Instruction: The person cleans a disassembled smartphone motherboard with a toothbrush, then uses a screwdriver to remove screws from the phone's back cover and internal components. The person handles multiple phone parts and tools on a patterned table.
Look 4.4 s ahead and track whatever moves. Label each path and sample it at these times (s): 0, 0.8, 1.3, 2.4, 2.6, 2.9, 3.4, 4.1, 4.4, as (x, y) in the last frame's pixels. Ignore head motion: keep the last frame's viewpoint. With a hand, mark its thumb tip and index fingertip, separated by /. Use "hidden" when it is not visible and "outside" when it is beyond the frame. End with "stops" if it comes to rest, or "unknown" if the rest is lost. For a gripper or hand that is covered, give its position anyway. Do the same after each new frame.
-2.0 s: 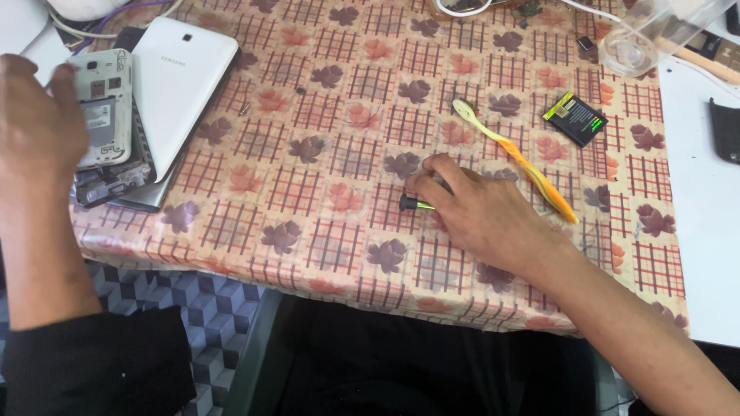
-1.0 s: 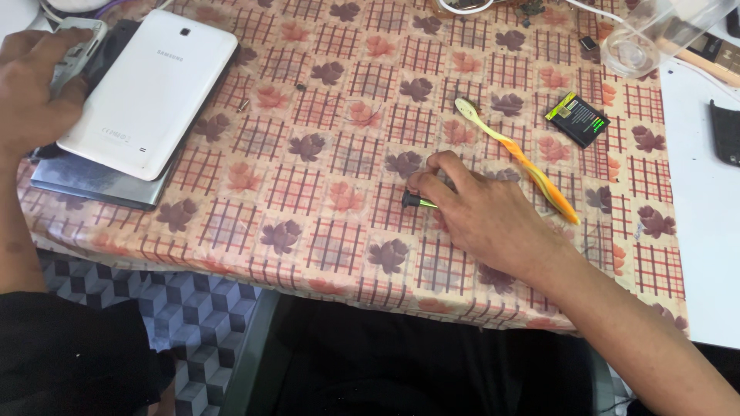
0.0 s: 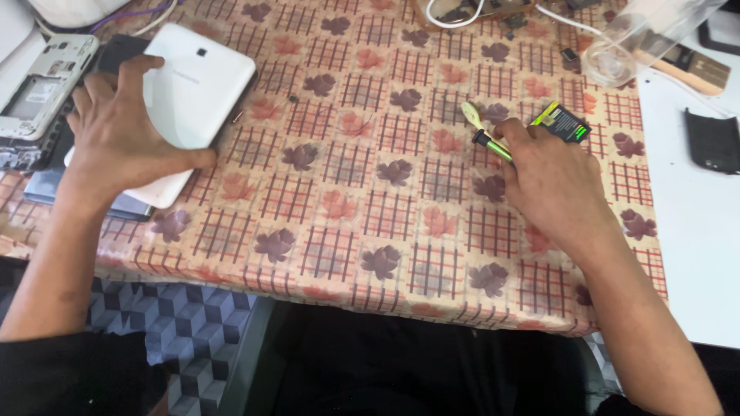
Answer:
white Samsung tablet back cover: (173, 113) (345, 194) (429, 186) (293, 128) stops
tablet body with teal circuit board and white battery: hidden (351, 200) (433, 192) (436, 207) (438, 214) (439, 219) (444, 241) stops
green and black screwdriver: (503, 153) (619, 104) (635, 94) (526, 156) (514, 143) (514, 105) (511, 91) (514, 100) (516, 100)
yellow and orange toothbrush: (482, 127) (598, 108) (619, 101) (614, 131) stops
left hand: (209, 164)/(152, 58) (360, 270)/(357, 139) (455, 239)/(432, 137) (386, 193)/(368, 188) (398, 235)/(367, 237) (402, 121)/(402, 124) (425, 145)/(432, 146) (456, 188)/(455, 153) (456, 190)/(452, 155)
right hand: (507, 162)/(509, 134) (605, 126)/(620, 95) (630, 118)/(634, 87) (510, 190)/(506, 153) (498, 165)/(502, 135) (519, 125)/(508, 78) (486, 106)/(551, 40) (499, 106)/(557, 48) (498, 104)/(557, 49)

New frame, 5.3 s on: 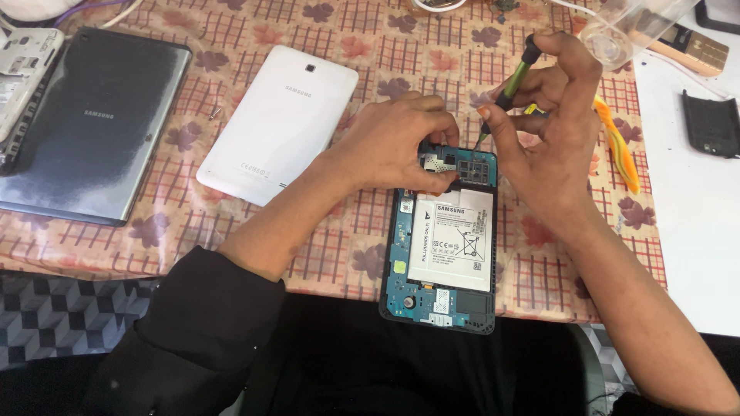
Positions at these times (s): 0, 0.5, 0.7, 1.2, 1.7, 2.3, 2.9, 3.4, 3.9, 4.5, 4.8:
green and black screwdriver: (505, 95) (497, 101) (509, 105) (510, 102) (500, 112) (504, 109) (504, 102) (510, 102) (511, 102) (511, 102) (505, 105)
left hand: (447, 185)/(443, 146) (448, 184)/(442, 147) (446, 182)/(441, 148) (450, 176)/(442, 146) (454, 163)/(444, 147) (450, 160)/(450, 146) (449, 159)/(450, 147) (450, 160)/(453, 151) (451, 161)/(452, 150) (456, 158)/(457, 151) (461, 162)/(463, 152)
right hand: (488, 105)/(548, 50) (483, 110)/(534, 50) (503, 112)/(551, 60) (496, 116)/(548, 53) (490, 128)/(531, 70) (493, 123)/(536, 62) (485, 127)/(536, 56) (487, 119)/(546, 45) (500, 110)/(558, 46) (502, 113)/(555, 58) (493, 107)/(544, 56)

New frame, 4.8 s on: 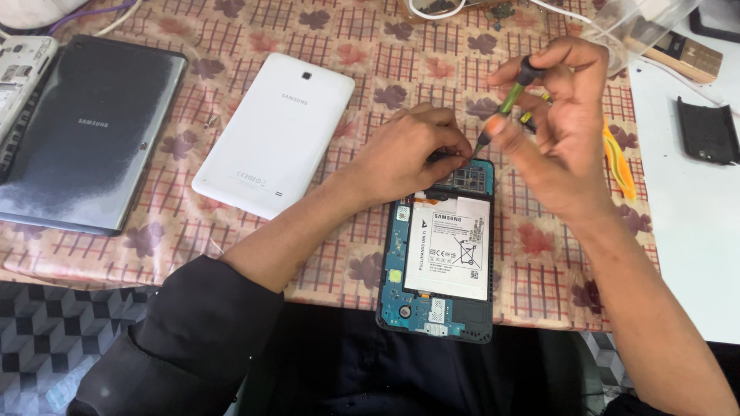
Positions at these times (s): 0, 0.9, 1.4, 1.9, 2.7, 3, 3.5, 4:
green and black screwdriver: (503, 111) (646, 59) (653, 51) (532, 89) (453, 101) (454, 101) (451, 102) (446, 104)
left hand: (460, 167)/(462, 157) (477, 159)/(480, 144) (522, 180)/(518, 168) (406, 139)/(414, 129) (405, 153)/(406, 147) stops
right hand: (491, 113)/(541, 63) (643, 81)/(739, 15) (651, 71)/outside (527, 84)/(601, 48) (448, 98)/(489, 57) (447, 101)/(492, 58) (435, 108)/(484, 65) (434, 111)/(475, 53)

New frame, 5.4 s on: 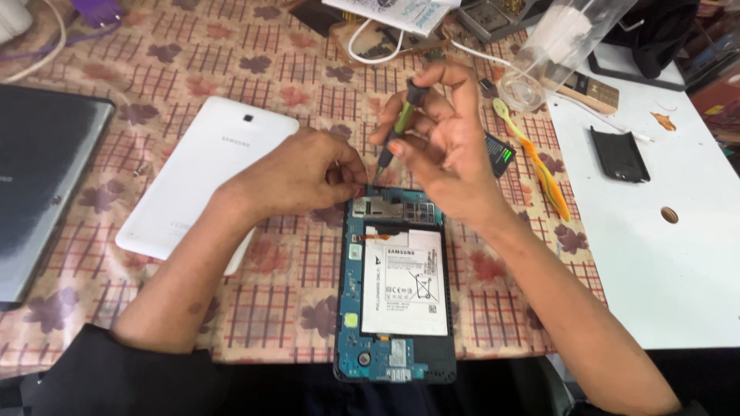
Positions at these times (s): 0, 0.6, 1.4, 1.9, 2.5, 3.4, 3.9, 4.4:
green and black screwdriver: (397, 133) (392, 134) (387, 140) (495, 69) (470, 91) (477, 85) (502, 75) (431, 159)
left hand: (356, 193)/(357, 182) (353, 184)/(358, 172) (358, 178)/(364, 172) (372, 178)/(365, 173) (361, 177)/(365, 165) (425, 179)/(418, 163) (448, 179)/(449, 174) (381, 217)/(378, 194)
right hand: (390, 144)/(422, 80) (379, 153)/(408, 84) (375, 152)/(409, 97) (493, 78)/(575, 7) (473, 102)/(521, 28) (488, 92)/(550, 21) (514, 87)/(545, 39) (420, 171)/(406, 127)

